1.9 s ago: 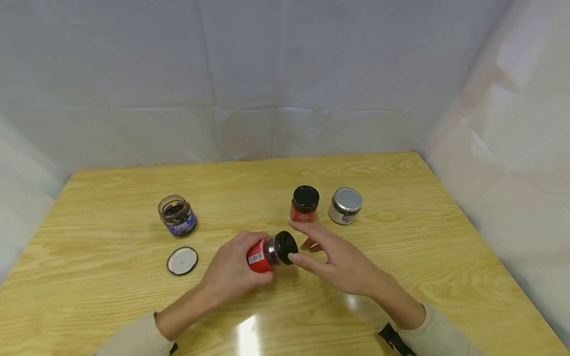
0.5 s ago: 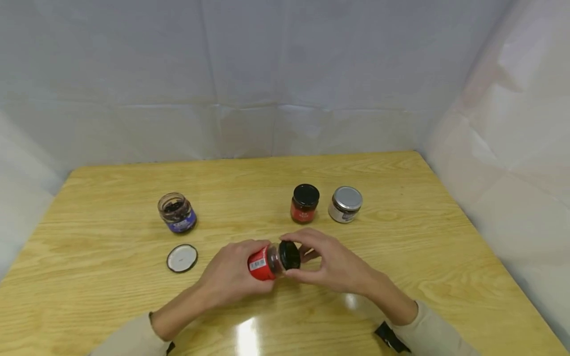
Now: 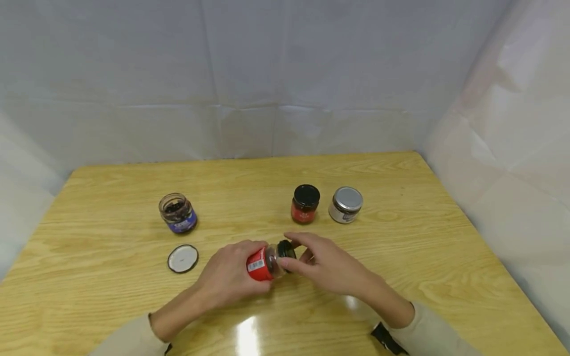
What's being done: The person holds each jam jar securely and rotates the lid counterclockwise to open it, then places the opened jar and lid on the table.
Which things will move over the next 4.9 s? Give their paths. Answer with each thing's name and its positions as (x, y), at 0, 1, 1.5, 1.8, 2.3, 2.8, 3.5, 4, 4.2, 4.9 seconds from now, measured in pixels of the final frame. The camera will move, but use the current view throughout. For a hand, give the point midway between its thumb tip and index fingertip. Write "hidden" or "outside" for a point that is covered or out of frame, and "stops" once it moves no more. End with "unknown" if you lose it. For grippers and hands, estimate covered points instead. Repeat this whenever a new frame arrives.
glass jam jar with orange-red label: (265, 263) (261, 256) (253, 235) (250, 222) (246, 207) stops
black jar lid with white underside: (287, 254) (295, 246) (295, 243) (291, 241) (284, 240) (278, 239) (276, 237) (275, 235) (274, 234) (261, 242)
left hand: (265, 262) (260, 259) (251, 238) (246, 225) (243, 211) (243, 207) (243, 205) (243, 204) (237, 204) (229, 242)
right hand: (275, 245) (281, 244) (282, 240) (279, 239) (272, 238) (267, 238) (265, 235) (264, 235) (264, 233) (252, 240)

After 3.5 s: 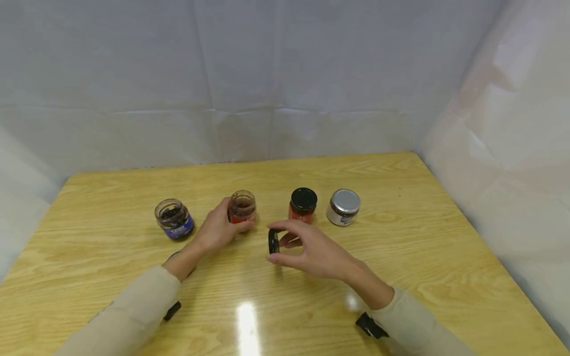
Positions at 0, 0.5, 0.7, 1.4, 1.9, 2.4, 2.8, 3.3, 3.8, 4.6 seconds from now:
black jar lid with white underside: (273, 241) (272, 240) (271, 239) (259, 247) (250, 254) stops
left hand: (240, 209) (240, 209) (234, 209) (227, 247) (221, 255) (218, 257) (218, 258) (218, 259) (219, 258) (229, 249)
right hand: (262, 240) (261, 240) (261, 238) (250, 245) (239, 252) (240, 252) (240, 253) (240, 255) (240, 254) (260, 239)

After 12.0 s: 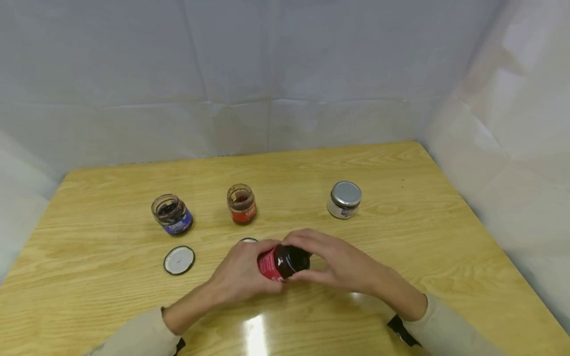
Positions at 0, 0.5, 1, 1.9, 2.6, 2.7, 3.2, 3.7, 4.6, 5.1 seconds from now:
dark jam jar with crimson label: (278, 263) (277, 258) (278, 264) (276, 264) (275, 265) (275, 264) (273, 265) (273, 264) (278, 248) (287, 231)
black jar lid with white underside: (297, 257) (296, 249) (297, 257) (295, 256) (294, 256) (294, 255) (293, 254) (291, 254) (312, 239) (330, 234)
left hand: (279, 263) (278, 261) (279, 265) (278, 265) (276, 267) (276, 267) (275, 267) (276, 265) (275, 250) (283, 232)
right hand: (278, 259) (280, 245) (281, 255) (277, 254) (276, 252) (275, 249) (277, 254) (277, 249) (299, 238) (317, 233)

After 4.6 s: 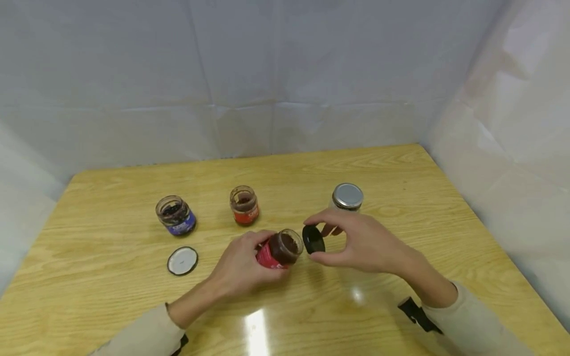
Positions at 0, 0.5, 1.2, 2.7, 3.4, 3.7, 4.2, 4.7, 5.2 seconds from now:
dark jam jar with crimson label: (280, 249) (289, 232) (300, 215) (303, 203) stops
black jar lid with white underside: (313, 240) (332, 235) (338, 241) (334, 243) (337, 235) (339, 232) (329, 235) (312, 245) (308, 246)
left hand: (277, 251) (285, 233) (295, 217) (299, 205) (296, 200) (289, 216) (284, 238) (283, 250) (280, 254)
right hand: (301, 239) (319, 234) (325, 239) (321, 242) (325, 235) (327, 231) (319, 235) (303, 244) (300, 246)

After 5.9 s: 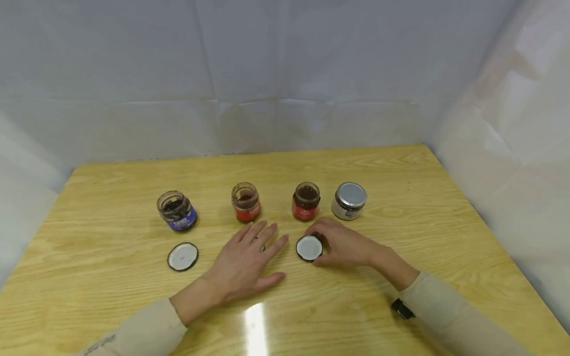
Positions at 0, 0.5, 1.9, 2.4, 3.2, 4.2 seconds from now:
left hand: (279, 252) (279, 250) (307, 226) (332, 217) (343, 203) (339, 197)
right hand: (301, 247) (299, 248) (343, 216) (359, 207) (366, 209) unknown

